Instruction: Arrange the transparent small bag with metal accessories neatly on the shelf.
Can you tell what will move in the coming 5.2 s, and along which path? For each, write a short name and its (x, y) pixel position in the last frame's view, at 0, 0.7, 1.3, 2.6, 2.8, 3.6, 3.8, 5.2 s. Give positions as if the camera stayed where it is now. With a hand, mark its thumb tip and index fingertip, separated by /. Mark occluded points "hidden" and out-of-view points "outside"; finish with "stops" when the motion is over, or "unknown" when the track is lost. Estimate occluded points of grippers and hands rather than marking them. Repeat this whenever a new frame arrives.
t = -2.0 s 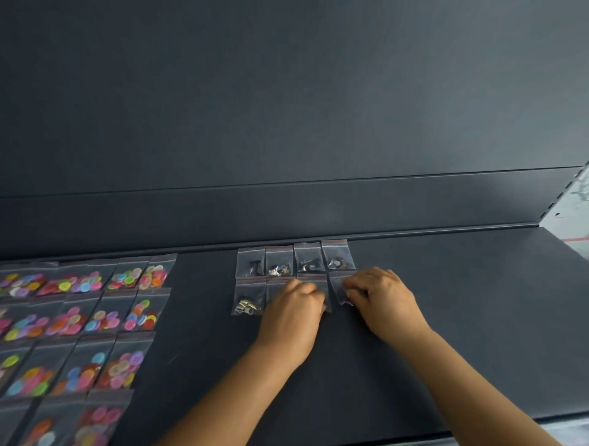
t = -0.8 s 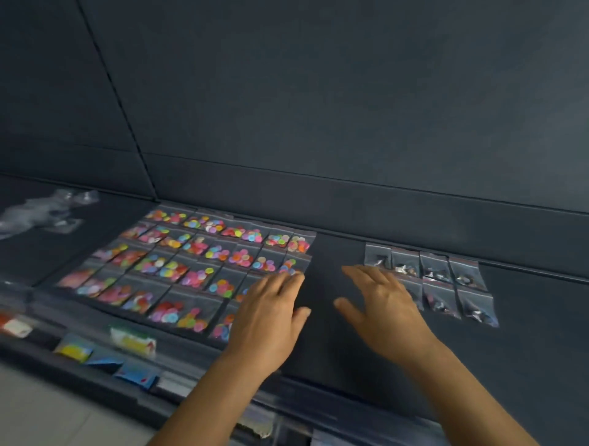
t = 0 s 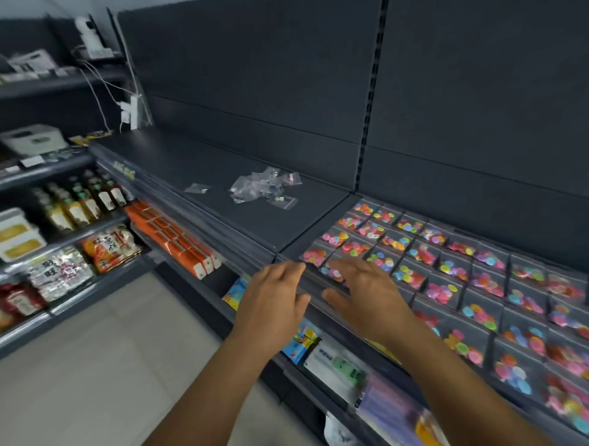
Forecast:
small clear bag of metal accessories: hidden hidden (253, 192) (368, 202) (438, 230) outside outside outside
small clear bag of metal accessories: (283, 201) (283, 201) (283, 201) (386, 219) (451, 248) outside outside outside
left hand: (310, 288)/(304, 251) (259, 209)/(252, 191) (251, 197)/(251, 191) (382, 207)/(380, 215) (445, 235)/(441, 242) outside outside outside
right hand: (321, 288)/(328, 254) (275, 208)/(278, 193) (283, 202)/(286, 197) (389, 219)/(392, 204) (460, 244)/(468, 237) outside outside outside

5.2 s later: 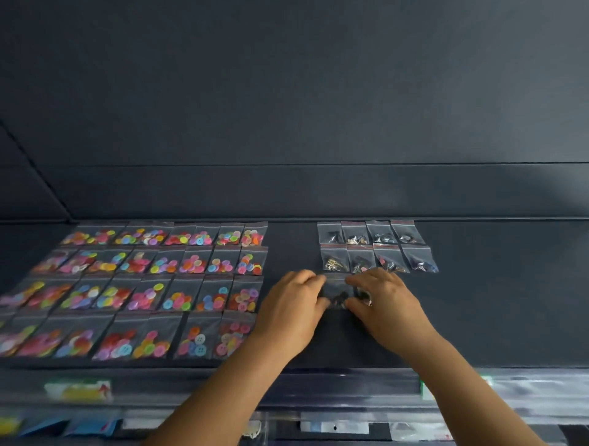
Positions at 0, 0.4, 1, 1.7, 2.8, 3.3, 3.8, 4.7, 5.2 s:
small clear bag of metal accessories: outside outside outside outside outside outside outside (134, 318) (349, 362)
small clear bag of metal accessories: hidden hidden hidden hidden outside outside outside (144, 326) (374, 377)
left hand: (328, 290)/(326, 263) (191, 304)/(182, 262) outside outside outside outside outside (137, 311)/(138, 321) (335, 358)/(334, 362)
right hand: (347, 296)/(344, 274) (208, 316)/(217, 262) outside outside outside outside outside (149, 322)/(142, 321) (366, 364)/(355, 369)

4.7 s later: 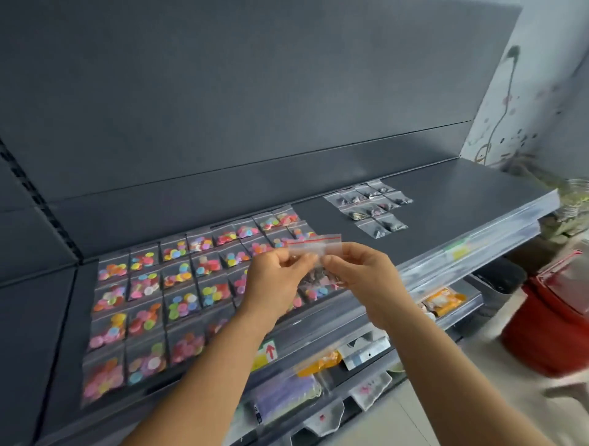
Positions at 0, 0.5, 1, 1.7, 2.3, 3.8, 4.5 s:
small clear bag of metal accessories: (314, 257) (444, 228) (428, 194) (413, 211) (413, 210) hidden hidden
small clear bag of metal accessories: (323, 259) (454, 231) (443, 195) (421, 212) (423, 210) hidden hidden
left hand: (314, 252)/(316, 259) (427, 236)/(430, 236) (419, 198)/(422, 202) (406, 209)/(395, 195) (419, 214)/(412, 209) (272, 334)/(234, 305) outside
right hand: (321, 258)/(319, 258) (444, 230)/(443, 232) (437, 194)/(434, 197) (420, 205)/(418, 193) (423, 212)/(420, 215) (279, 321)/(253, 285) outside

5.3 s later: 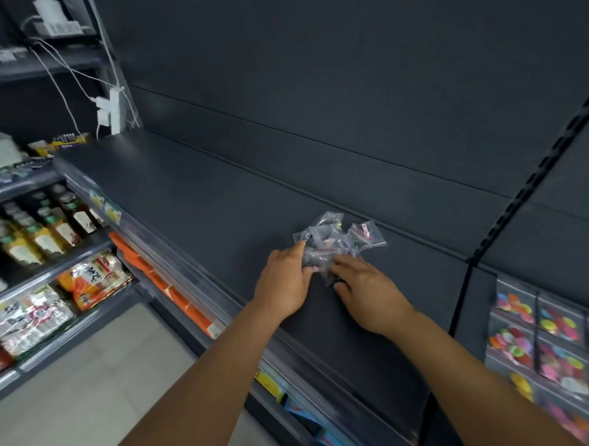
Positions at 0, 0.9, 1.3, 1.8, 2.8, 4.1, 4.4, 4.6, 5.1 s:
small clear bag of metal accessories: (315, 258) (310, 261) (379, 278) outside hidden hidden hidden hidden hidden
small clear bag of metal accessories: (332, 271) (326, 276) (378, 294) outside hidden hidden hidden hidden hidden
left hand: (312, 264)/(304, 239) (305, 260)/(310, 253) (380, 273)/(387, 274) outside unknown
right hand: (335, 282)/(327, 264) (334, 274)/(340, 262) (388, 277)/(392, 281) outside unknown

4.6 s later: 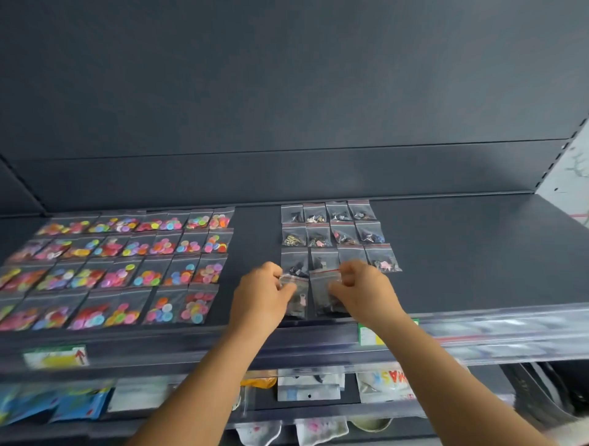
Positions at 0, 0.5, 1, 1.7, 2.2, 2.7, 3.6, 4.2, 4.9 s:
left hand: (291, 277)/(281, 268) (301, 297)/(303, 280) (300, 297)/(301, 275) (124, 340)/(111, 297) outside outside outside outside outside
right hand: (332, 283)/(340, 276) (325, 300)/(327, 299) (320, 302)/(326, 301) (141, 338)/(144, 286) outside outside outside outside outside

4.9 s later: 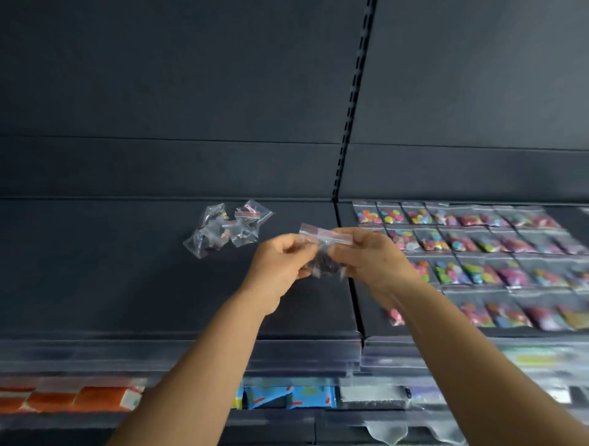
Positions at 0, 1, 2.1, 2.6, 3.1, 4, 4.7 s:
small clear bag of metal accessories: (319, 251) outside outside outside outside outside hidden
small clear bag of metal accessories: (331, 255) outside outside outside outside outside hidden
left hand: (315, 246)/(318, 247) outside outside outside outside outside outside
right hand: (327, 248)/(325, 239) outside outside outside outside outside outside

